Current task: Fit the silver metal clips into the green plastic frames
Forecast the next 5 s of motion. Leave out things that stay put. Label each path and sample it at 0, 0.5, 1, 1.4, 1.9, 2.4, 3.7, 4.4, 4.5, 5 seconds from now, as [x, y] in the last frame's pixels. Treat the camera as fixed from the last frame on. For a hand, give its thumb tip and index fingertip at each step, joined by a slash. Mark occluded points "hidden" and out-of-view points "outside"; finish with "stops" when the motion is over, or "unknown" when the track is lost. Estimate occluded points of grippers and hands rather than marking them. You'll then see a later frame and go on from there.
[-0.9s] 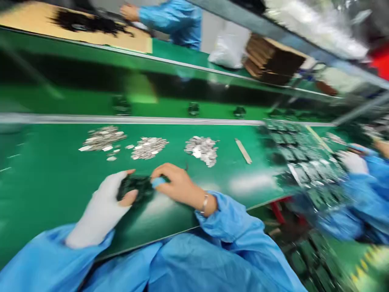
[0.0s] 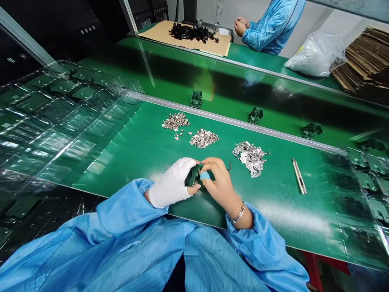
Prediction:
green plastic frame: [195, 176] [194, 174] [197, 172] [192, 177] [189, 179] [185, 176] [188, 174] [191, 176] [190, 179] [188, 183]
left hand: [197, 182]/[200, 165] [195, 174]/[201, 164] [197, 173]/[199, 165] [193, 172]/[197, 167] [186, 172]/[189, 169] [180, 163]/[185, 156] [191, 180]/[190, 165] [192, 174]/[194, 165] [189, 171]/[190, 170] [189, 171]/[188, 173]
right hand: [206, 175]/[201, 174] [205, 174]/[201, 174] [207, 175]/[200, 172] [202, 176]/[194, 166] [197, 175]/[188, 169] [209, 151]/[203, 151] [201, 172]/[196, 173] [204, 172]/[195, 170] [203, 174]/[193, 170] [201, 176]/[191, 174]

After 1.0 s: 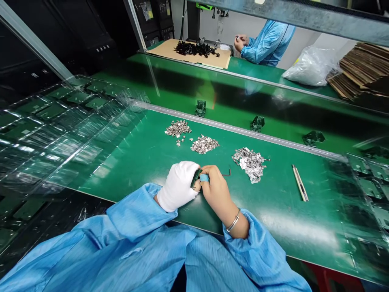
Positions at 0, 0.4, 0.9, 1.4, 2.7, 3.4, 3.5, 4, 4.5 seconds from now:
green plastic frame: [196, 178] [192, 182] [189, 184] [185, 181] [188, 179] [191, 182] [190, 185] [188, 188] [184, 190]
left hand: [197, 178]/[198, 171] [193, 177]/[197, 172] [186, 177]/[189, 174] [181, 168]/[185, 161] [191, 185]/[191, 170] [192, 179]/[194, 170] [189, 176]/[191, 175] [189, 176]/[188, 178] [187, 177]/[187, 180]
right hand: [206, 180]/[200, 177] [202, 181]/[194, 172] [197, 180]/[189, 174] [209, 157]/[203, 157] [200, 177]/[196, 178] [204, 177]/[195, 175] [203, 179]/[193, 175] [201, 182]/[191, 179] [198, 183]/[190, 182]

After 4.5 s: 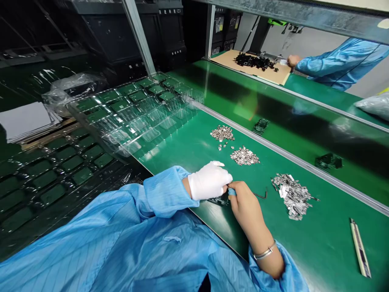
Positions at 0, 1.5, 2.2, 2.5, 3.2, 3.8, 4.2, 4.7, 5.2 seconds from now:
green plastic frame: [219, 196] [224, 184] [226, 180] [226, 182] [227, 189] [227, 186] [224, 189] stops
left hand: [224, 184]/[223, 187] [214, 189]/[222, 173] [220, 189]/[225, 170] [220, 192]/[226, 168] [221, 183]/[225, 173] [228, 189]/[221, 192] [223, 176]/[229, 174] [226, 180]/[229, 181] [225, 181]/[229, 182]
right hand: [234, 195]/[226, 190] [241, 196]/[233, 191] [238, 185]/[235, 183] [225, 197]/[223, 191] [270, 186]/[266, 184] [235, 197]/[230, 192] [239, 191]/[237, 189] [232, 188]/[229, 186] [232, 188]/[229, 187]

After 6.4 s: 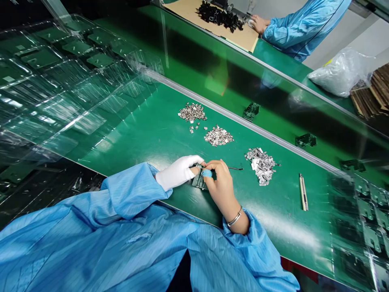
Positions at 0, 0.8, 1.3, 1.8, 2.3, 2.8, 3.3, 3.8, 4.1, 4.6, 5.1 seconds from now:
green plastic frame: [201, 178] [200, 179] [202, 177] [196, 111] [195, 79] [202, 81] stops
green plastic frame: hidden hidden hidden hidden hidden hidden hidden [96, 14] [174, 181] [199, 170] [200, 170]
left hand: [201, 168]/[204, 167] [206, 168]/[205, 164] [192, 156]/[191, 150] [196, 114]/[195, 99] [198, 80]/[189, 70] [140, 68]/[145, 61] unknown
right hand: [208, 172]/[205, 171] [208, 173]/[206, 167] [201, 191]/[201, 165] [208, 176]/[213, 157] [204, 184]/[198, 163] [205, 185]/[196, 171] [212, 171]/[208, 167] [209, 168]/[206, 157] [185, 197]/[182, 174] [199, 176]/[202, 153] [204, 176]/[202, 155]

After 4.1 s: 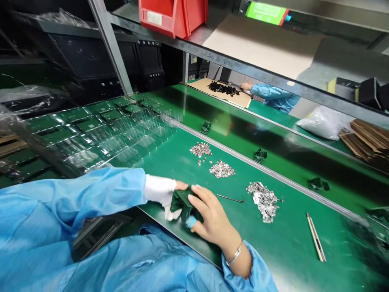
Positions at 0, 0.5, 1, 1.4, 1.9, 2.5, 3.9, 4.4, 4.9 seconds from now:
green plastic frame: [182, 203] [203, 198] [204, 198] [204, 198] [204, 198] [208, 194] [205, 194] [206, 197] [208, 198]
left hand: [190, 181]/[184, 206] [200, 158]/[199, 161] [198, 155]/[195, 156] [190, 152]/[191, 153] [192, 156]/[191, 158] [193, 159]/[192, 160] [206, 200]/[212, 185] [207, 205]/[212, 190] [208, 197]/[215, 188]
right hand: [190, 219]/[191, 194] [202, 204]/[206, 183] [207, 204]/[206, 183] [212, 203]/[207, 184] [210, 201]/[206, 186] [215, 196]/[211, 185] [219, 199]/[216, 198] stops

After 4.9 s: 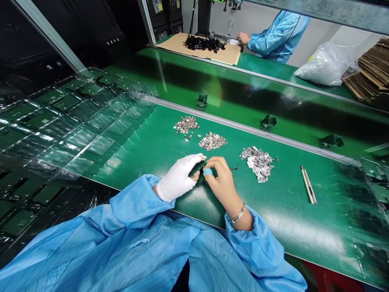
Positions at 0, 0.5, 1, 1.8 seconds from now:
left hand: [198, 171]/[205, 161] [200, 169]/[203, 162] [198, 172]/[202, 167] [191, 159]/[193, 156]
right hand: [209, 174]/[205, 171] [210, 174]/[205, 169] [207, 175]/[200, 166] [214, 150]/[212, 151]

